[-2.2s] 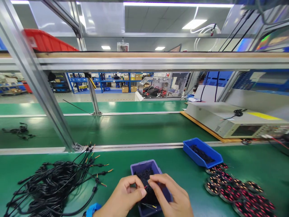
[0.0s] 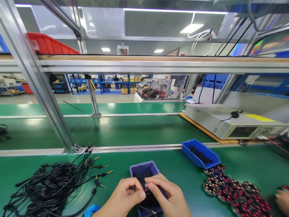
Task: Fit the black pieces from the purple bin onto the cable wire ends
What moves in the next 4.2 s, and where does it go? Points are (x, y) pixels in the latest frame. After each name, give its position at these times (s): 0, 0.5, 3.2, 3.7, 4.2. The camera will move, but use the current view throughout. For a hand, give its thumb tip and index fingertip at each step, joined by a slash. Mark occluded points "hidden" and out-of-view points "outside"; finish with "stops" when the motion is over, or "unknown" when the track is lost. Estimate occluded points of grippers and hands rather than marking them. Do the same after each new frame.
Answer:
black cable with wire ends: (139, 200) (140, 200) (98, 133) stops
black cable with wire ends: hidden hidden (59, 169) (56, 143) hidden
left hand: (149, 188)/(140, 196) (150, 188)/(140, 196) (64, 169)/(65, 167) (53, 149)/(57, 147) unknown

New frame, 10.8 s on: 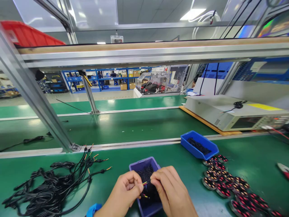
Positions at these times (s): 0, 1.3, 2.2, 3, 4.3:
right hand: (156, 176)/(152, 184) (155, 178)/(150, 183) (158, 178)/(149, 183) (154, 179)/(147, 184) (153, 181)/(147, 184)

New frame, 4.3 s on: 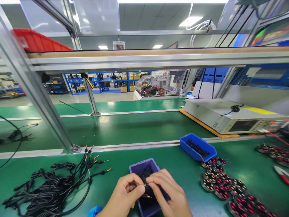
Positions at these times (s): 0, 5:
black cable with wire ends: (139, 192) (63, 138)
left hand: (146, 183)/(142, 190) (85, 207)/(96, 192)

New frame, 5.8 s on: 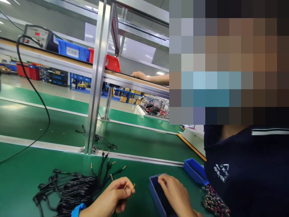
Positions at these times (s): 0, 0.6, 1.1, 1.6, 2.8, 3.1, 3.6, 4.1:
black cable with wire ends: (123, 196) (126, 187) (157, 187) (154, 191) (156, 192) stops
left hand: (132, 192)/(131, 191) (138, 179)/(131, 186) (166, 187)/(164, 190) (162, 190)/(160, 195) (165, 190)/(162, 197) (169, 189)/(163, 195) (171, 193)/(165, 199) (168, 194)/(164, 199)
right hand: (154, 179)/(154, 185) (163, 187)/(159, 195) (167, 187)/(163, 190) unknown

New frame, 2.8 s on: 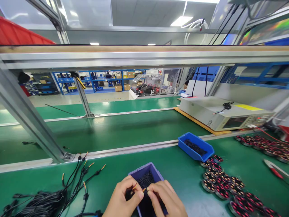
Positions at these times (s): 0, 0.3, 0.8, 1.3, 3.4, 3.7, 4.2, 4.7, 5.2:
black cable with wire ends: (131, 193) (131, 194) (130, 196) (130, 197) (126, 183) (126, 194) (133, 195) (131, 205) (136, 213)
left hand: (142, 188)/(139, 197) (144, 188)/(139, 195) (146, 194)/(140, 200) (144, 194)/(140, 200) (133, 186)/(133, 183) (135, 199)/(134, 191) (142, 191)/(135, 191) (138, 183)/(136, 190) (145, 193)/(139, 201)

